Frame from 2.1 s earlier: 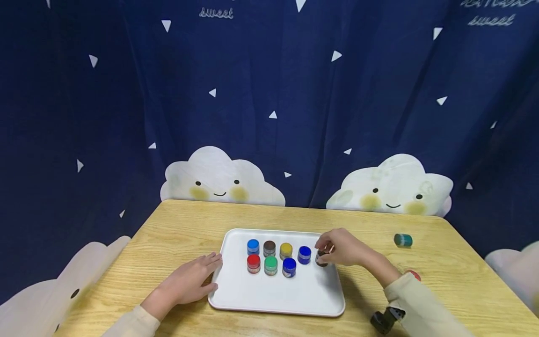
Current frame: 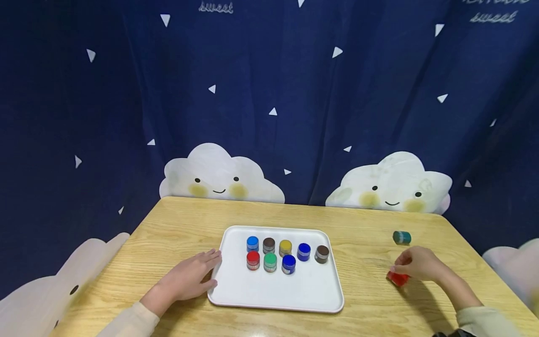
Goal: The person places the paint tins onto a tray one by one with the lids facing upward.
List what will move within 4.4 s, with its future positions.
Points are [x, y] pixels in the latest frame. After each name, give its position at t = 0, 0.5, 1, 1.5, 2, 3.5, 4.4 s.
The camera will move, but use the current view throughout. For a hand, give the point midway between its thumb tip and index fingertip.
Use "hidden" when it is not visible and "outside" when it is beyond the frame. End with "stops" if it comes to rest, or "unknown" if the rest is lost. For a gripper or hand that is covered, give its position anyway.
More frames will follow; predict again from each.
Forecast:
red paint tin: [398, 277] [394, 283] [393, 287] [392, 290] [377, 280] [307, 266] [306, 266]
right hand: [396, 268] [389, 275] [389, 278] [387, 283] [372, 276] [310, 263] [308, 264]

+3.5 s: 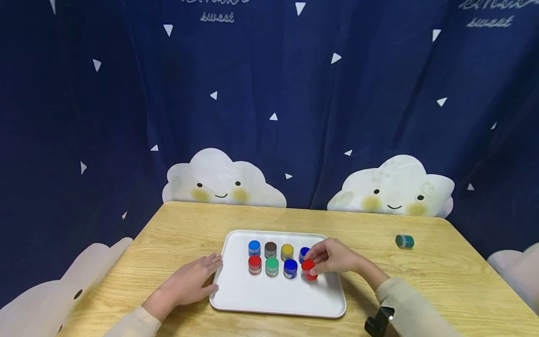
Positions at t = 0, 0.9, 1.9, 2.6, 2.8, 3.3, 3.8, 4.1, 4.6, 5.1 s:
teal paint tin: [405, 242] [405, 242] [405, 242] [405, 242] [405, 242] [404, 241] [402, 244] [400, 243] [383, 237] [369, 239]
right hand: [311, 267] [310, 268] [338, 248] [386, 237] [399, 237] [408, 243] [403, 249] [399, 249] [380, 242] [367, 241]

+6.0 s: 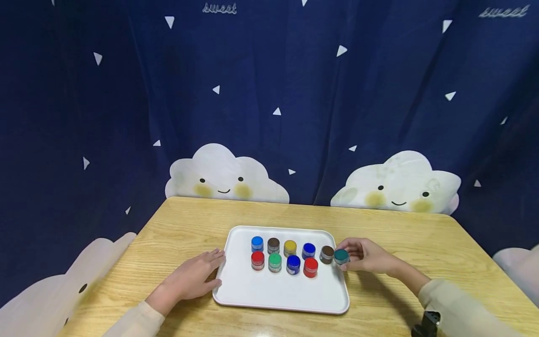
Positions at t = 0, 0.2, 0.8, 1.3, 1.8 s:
teal paint tin: [342, 257] [336, 265] [331, 271] stops
right hand: [341, 260] [336, 267] [330, 273] stops

